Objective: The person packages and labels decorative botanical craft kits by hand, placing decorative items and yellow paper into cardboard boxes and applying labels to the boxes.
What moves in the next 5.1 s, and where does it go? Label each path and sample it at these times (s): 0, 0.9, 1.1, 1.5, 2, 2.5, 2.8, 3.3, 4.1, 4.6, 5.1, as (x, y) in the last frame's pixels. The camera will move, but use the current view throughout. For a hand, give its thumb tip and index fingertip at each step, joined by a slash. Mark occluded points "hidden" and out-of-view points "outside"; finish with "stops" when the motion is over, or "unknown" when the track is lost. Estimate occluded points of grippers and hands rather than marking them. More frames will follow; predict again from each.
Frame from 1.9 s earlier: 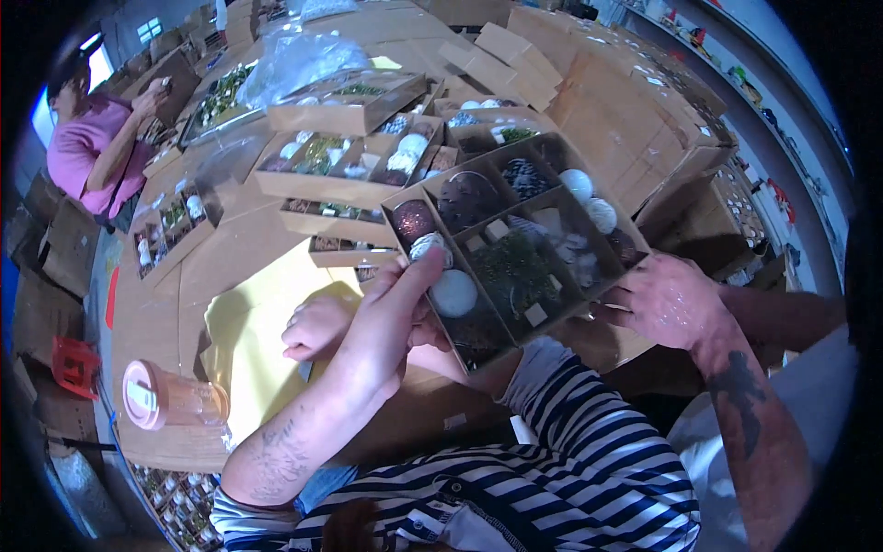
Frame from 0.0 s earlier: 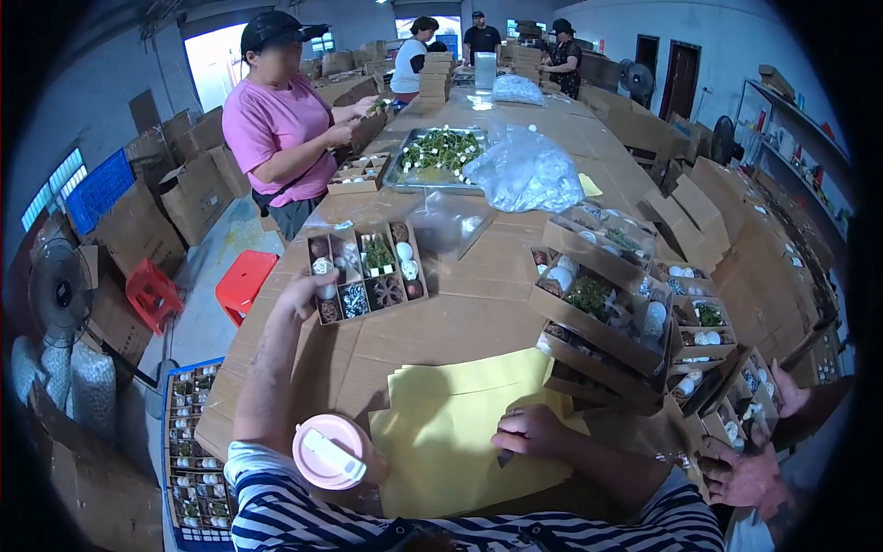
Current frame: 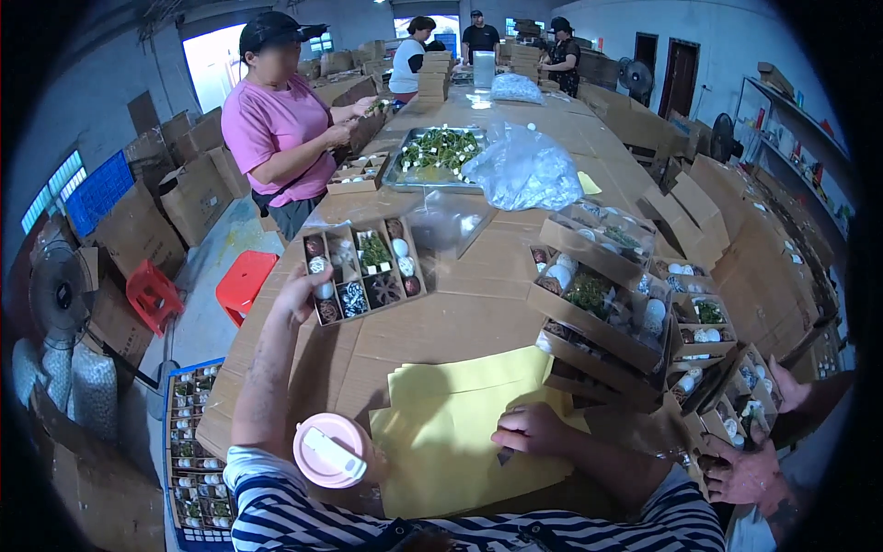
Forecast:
cardboard ornament kit box with clear lid: (363, 269) (452, 543) outside outside stops
small metal blade: (505, 454) (505, 414) (502, 421) (511, 436) (498, 436) (491, 448) (490, 443) (490, 477) (489, 474) (491, 469) (490, 459)
clear round sticker: hidden hidden hidden hidden hidden hidden (477, 456) (485, 480) stops
left hand: (331, 273)/(320, 255) outside/(380, 540) outside outside/(449, 549) (490, 472)/(477, 439) (481, 466)/(477, 451) (475, 460)/(464, 442) (487, 492)/(474, 446) (486, 490)/(472, 450) (487, 490)/(469, 451) (482, 492)/(452, 442)
right hand: (491, 441)/(508, 440) (493, 391)/(500, 413) (491, 398)/(500, 419) (496, 418)/(511, 429) (494, 421)/(521, 423) (486, 431)/(507, 429) (486, 426)/(510, 426) (488, 456)/(501, 451) (487, 449)/(499, 446) (488, 448)/(497, 444) (487, 438)/(503, 435)

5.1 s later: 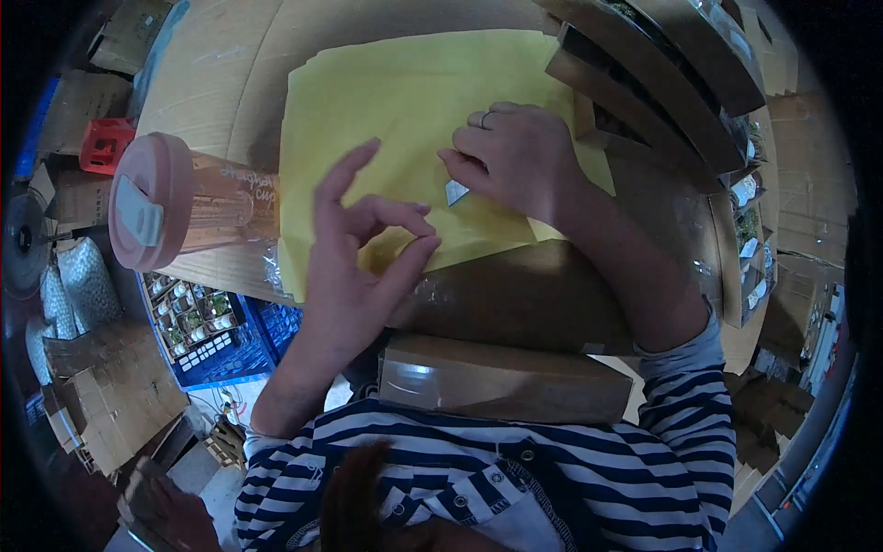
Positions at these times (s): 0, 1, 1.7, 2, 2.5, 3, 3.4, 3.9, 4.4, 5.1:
small metal blade: (455, 192) (467, 183) (480, 174) (461, 182) (462, 176) (479, 165) (487, 163) (484, 162) (472, 179) (466, 176)
yellow sticker backing sheet: (407, 163) (391, 180) stops
clear round sticker: (439, 232) hidden hidden (542, 377) (547, 365) hidden hidden hidden hidden hidden
left hand: (433, 247)/(378, 152) (545, 408)/(591, 257) (524, 380)/(551, 238) (516, 378)/(532, 228) (518, 368)/(551, 243) (534, 355)/(604, 289) (504, 372)/(561, 314) (504, 365)/(550, 303) (503, 386)/(561, 310) (513, 375)/(573, 353)
right hand: (452, 157)/(478, 156) (462, 145)/(488, 146) (459, 141)/(487, 144) (453, 146)/(484, 148) (452, 144)/(478, 145) (469, 134)/(501, 137) (473, 131)/(503, 135) (470, 126)/(502, 129) (465, 147)/(493, 151) (460, 147)/(487, 151)

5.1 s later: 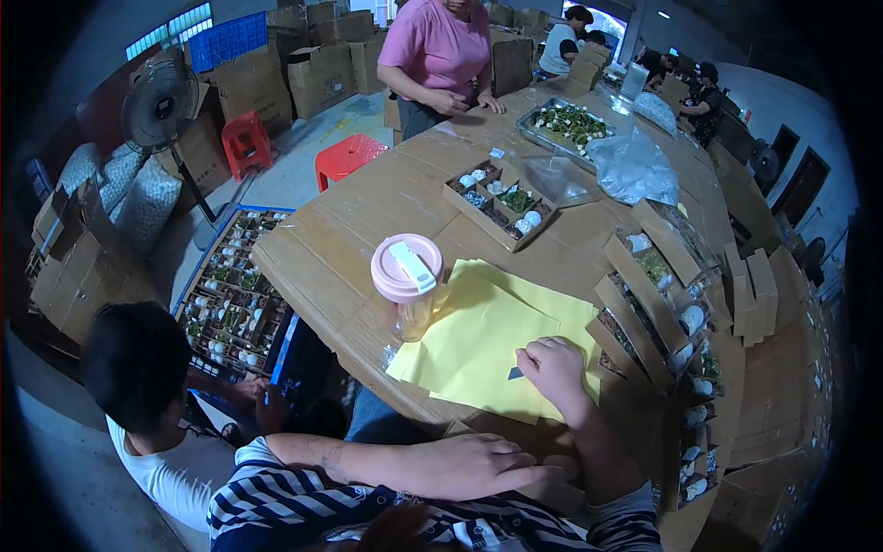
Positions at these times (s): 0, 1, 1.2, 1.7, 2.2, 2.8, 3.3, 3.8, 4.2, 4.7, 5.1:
cardboard ornament kit box with clear lid: (538, 483) (538, 483) (538, 483) (538, 483) (538, 483) (538, 483) (526, 490) (521, 498) (505, 505) (512, 490) (512, 490)
small metal blade: (515, 373) (525, 370) (535, 361) (530, 363) (509, 369) (503, 369) (503, 369) (503, 371) (514, 362) (526, 353) (549, 352)
yellow sticker backing sheet: (476, 345) (476, 345) (476, 345) (476, 345) (476, 345) (476, 345) (476, 345) (476, 345) (476, 345) (476, 345) (495, 372)
left hand: (510, 476)/(556, 460) (468, 486)/(467, 409) (497, 505)/(536, 413) (582, 505)/(594, 469) (526, 464)/(528, 454) (510, 489)/(547, 429) (488, 513)/(514, 462) (491, 508)/(520, 477) (446, 476)/(469, 454) (519, 508)/(570, 495) (523, 376)/(529, 346)
right hand: (521, 354)/(533, 363) (526, 350)/(538, 357) (537, 342)/(551, 350) (533, 343)/(548, 350) (515, 347)/(526, 353) (512, 347)/(527, 354) (513, 348)/(525, 357) (512, 350)/(524, 359) (514, 347)/(532, 355) (526, 340)/(548, 341) (557, 345)/(566, 347)

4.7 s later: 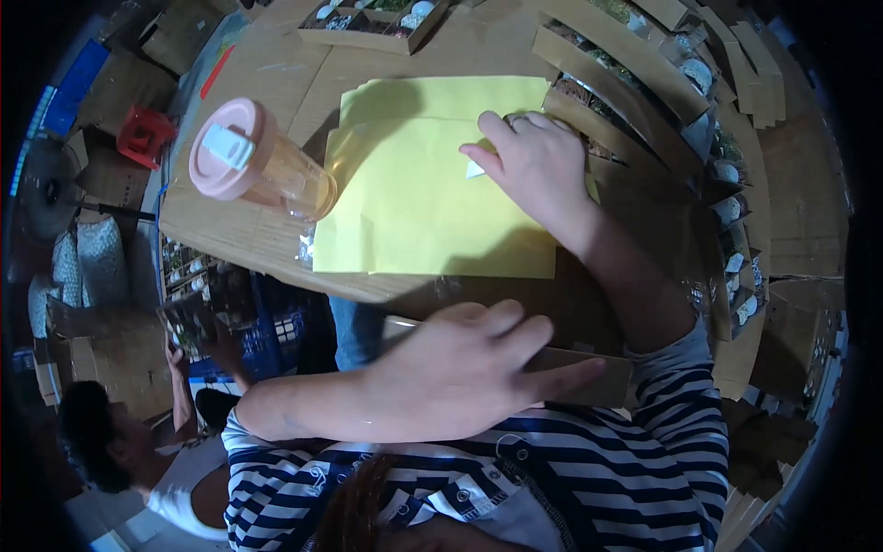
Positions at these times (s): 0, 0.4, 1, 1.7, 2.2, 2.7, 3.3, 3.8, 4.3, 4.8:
small metal blade: (475, 168) (505, 157) (493, 174) (484, 183) (480, 186) (487, 167) (486, 148) (483, 157) stops
yellow sticker backing sheet: (441, 196) (445, 207) (438, 229) (436, 230) (437, 230) (440, 226) (424, 227) (423, 231) (424, 228) (418, 219)
clear round sticker: hidden hidden hidden hidden (459, 193) (465, 191) hidden hidden (465, 165) (536, 341)
left hand: (529, 395)/(593, 366) (481, 200)/(474, 158) (458, 207)/(454, 175) (454, 210)/(448, 196) (456, 209)/(455, 188) (445, 197)/(444, 193) (457, 182)/(445, 101) (456, 180)/(450, 110) (441, 179)/(450, 113) (525, 362)/(558, 243)
right hand: (468, 151)/(498, 142) (514, 144)/(526, 143) (498, 149)/(514, 150) (484, 157)/(505, 163) (477, 159)/(500, 166) (490, 143)/(511, 147) (489, 140)/(507, 140) (488, 142)/(507, 144) (486, 140)/(507, 140) (482, 136)/(503, 138)

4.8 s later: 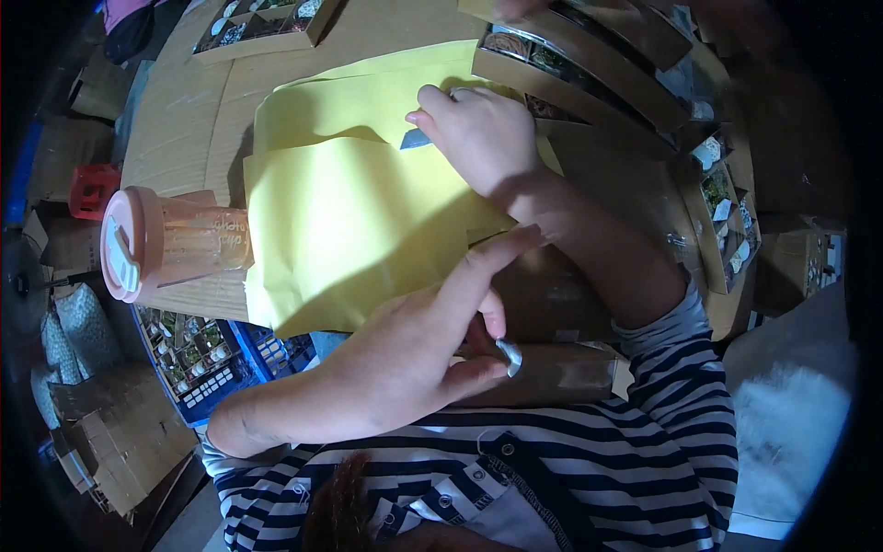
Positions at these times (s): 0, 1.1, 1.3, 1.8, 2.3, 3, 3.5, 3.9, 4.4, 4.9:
cardboard ornament kit box with clear lid: (531, 375) (509, 379) (514, 373) (514, 373) (514, 373) (514, 373) (514, 373) (522, 374) (535, 380) (705, 102)
small metal blade: (414, 139) (421, 142) (420, 144) (412, 152) (403, 162) (407, 158) (406, 156) (402, 158) (404, 158) (401, 165)
clear round sticker: (509, 357) (424, 367) (408, 368) (399, 366) (390, 364) (448, 343) (441, 341) (447, 352) hidden hidden
left hand: (502, 378)/(517, 240) (442, 404)/(440, 336) (398, 371)/(393, 357) (417, 347)/(416, 317) (367, 367)/(366, 359) (439, 351)/(440, 340) (444, 355)/(443, 318) (438, 364)/(436, 343) (442, 375)/(471, 350) outside
right hand: (413, 117)/(437, 114) (416, 123)/(443, 118) (420, 120)/(448, 118) (413, 130)/(436, 127) (404, 143)/(425, 137) (408, 136)/(435, 130) (404, 134)/(430, 128) (403, 136)/(429, 130) (402, 138)/(424, 131) (402, 153)/(409, 146)

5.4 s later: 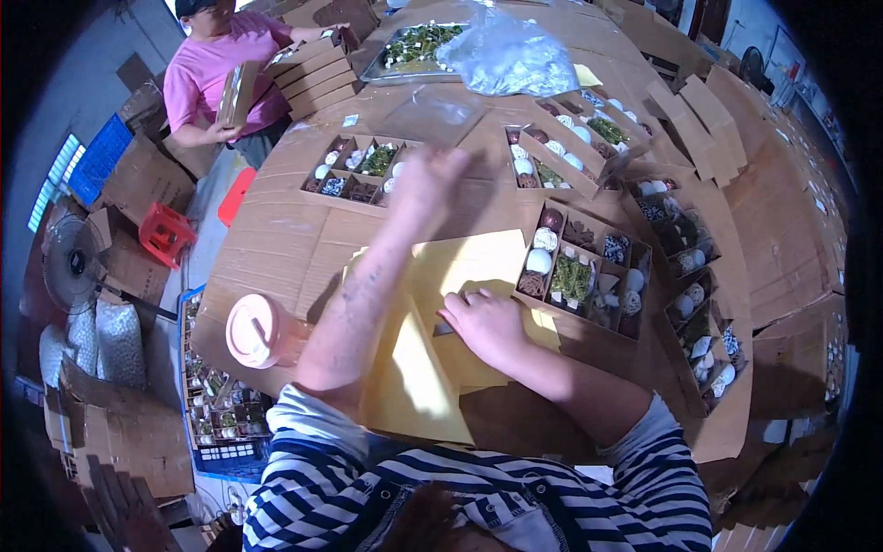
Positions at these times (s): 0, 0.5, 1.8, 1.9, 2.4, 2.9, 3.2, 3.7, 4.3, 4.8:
cardboard ornament kit box with clear lid: (364, 171) (395, 180) (455, 473) (484, 489) (496, 484) stops
small metal blade: (443, 328) (439, 328) (446, 318) (449, 316) (455, 320) (479, 342) (470, 341) stops
yellow sticker backing sheet: (411, 373) (411, 373) (411, 373) (411, 373) (411, 373) (401, 348) (404, 353) stops
left hand: (465, 165)/(436, 162) (371, 174)/(327, 179) (400, 482)/(409, 445) (424, 490)/(435, 463) (378, 493)/(398, 463) (448, 378)/(439, 341) (449, 375)/(443, 343) (452, 367)/(449, 343) (452, 364)/(446, 346) (450, 367)/(442, 354)
right hand: (447, 313)/(461, 309) (436, 314)/(447, 310) (443, 335)/(461, 303) (444, 333)/(459, 300) (453, 336)/(471, 309) (478, 335)/(502, 327) (473, 334)/(491, 329) stops

